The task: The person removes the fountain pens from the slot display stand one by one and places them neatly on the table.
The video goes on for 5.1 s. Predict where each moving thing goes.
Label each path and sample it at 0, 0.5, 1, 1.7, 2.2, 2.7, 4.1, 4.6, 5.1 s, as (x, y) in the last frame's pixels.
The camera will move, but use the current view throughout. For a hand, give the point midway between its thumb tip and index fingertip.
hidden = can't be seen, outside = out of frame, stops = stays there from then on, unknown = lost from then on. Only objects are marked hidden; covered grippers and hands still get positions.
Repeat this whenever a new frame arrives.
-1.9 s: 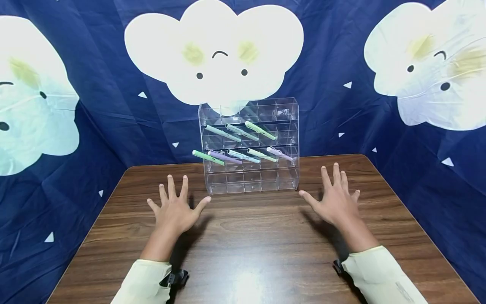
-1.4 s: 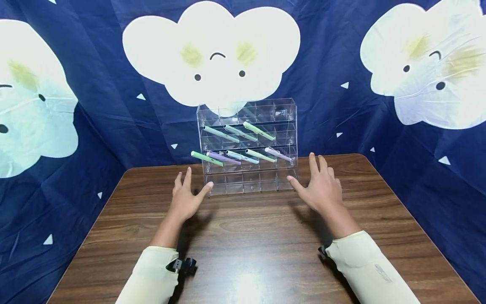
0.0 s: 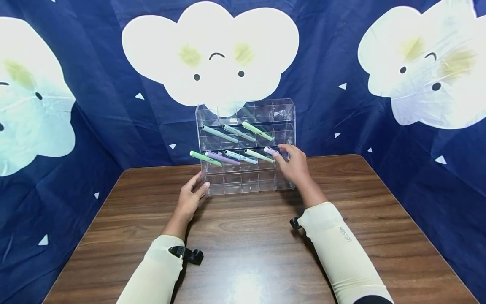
pale pink fountain pen: (277, 154) (277, 154) (278, 153) (279, 148) (281, 140) (272, 144) (230, 202) (221, 215) (218, 219)
right hand: (270, 150) (266, 153) (267, 154) (270, 148) (272, 140) (263, 146) (221, 188) (210, 202) (208, 207)

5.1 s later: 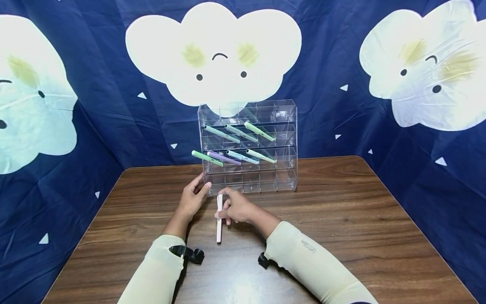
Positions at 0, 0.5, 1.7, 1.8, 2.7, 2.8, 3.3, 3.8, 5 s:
right hand: (209, 207) (208, 211) (209, 207) (210, 206) (237, 173) (241, 168) (249, 155) stops

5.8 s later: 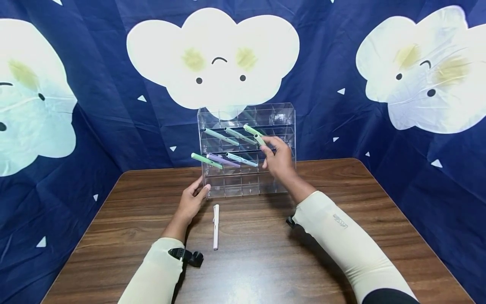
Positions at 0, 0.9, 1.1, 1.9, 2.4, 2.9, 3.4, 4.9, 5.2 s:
pale green fountain pen: (263, 145) (266, 160) (265, 164) (251, 181) (243, 194) (235, 208) (232, 217) (225, 225) (225, 226)
right hand: (253, 142) (257, 156) (258, 155) (244, 166) (235, 179) (225, 196) (222, 205) (215, 213) (214, 213)

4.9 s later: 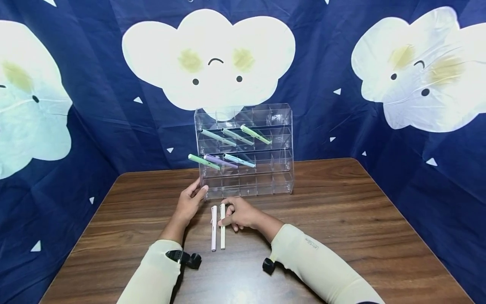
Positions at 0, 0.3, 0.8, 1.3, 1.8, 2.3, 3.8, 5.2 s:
right hand: (213, 214) (212, 214) (212, 213) (213, 211) (217, 207) (224, 206) (234, 160) (228, 160)

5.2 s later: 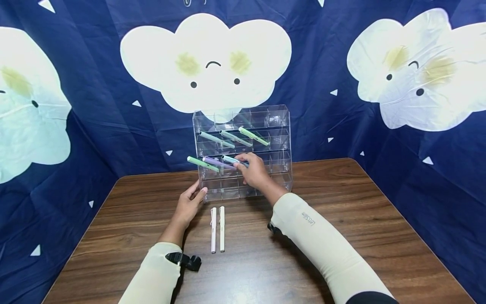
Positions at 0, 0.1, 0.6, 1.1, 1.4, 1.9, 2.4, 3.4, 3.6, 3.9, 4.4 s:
light blue fountain pen: (237, 162) (237, 162) (238, 159) (237, 148) (237, 147) (237, 155) (238, 176) (237, 203) (236, 204) (232, 211) (230, 220)
right hand: (227, 162) (227, 162) (228, 159) (228, 150) (228, 148) (228, 157) (228, 176) (225, 188) (224, 191) (222, 199) (220, 207)

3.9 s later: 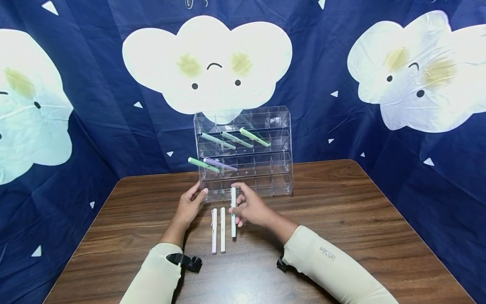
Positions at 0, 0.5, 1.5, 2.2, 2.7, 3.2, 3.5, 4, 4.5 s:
light blue fountain pen: (233, 212) (231, 221) (230, 228) stops
right hand: (223, 199) (220, 208) (220, 215) (220, 215) (221, 212) (220, 209) (222, 204) (220, 188) (215, 170)

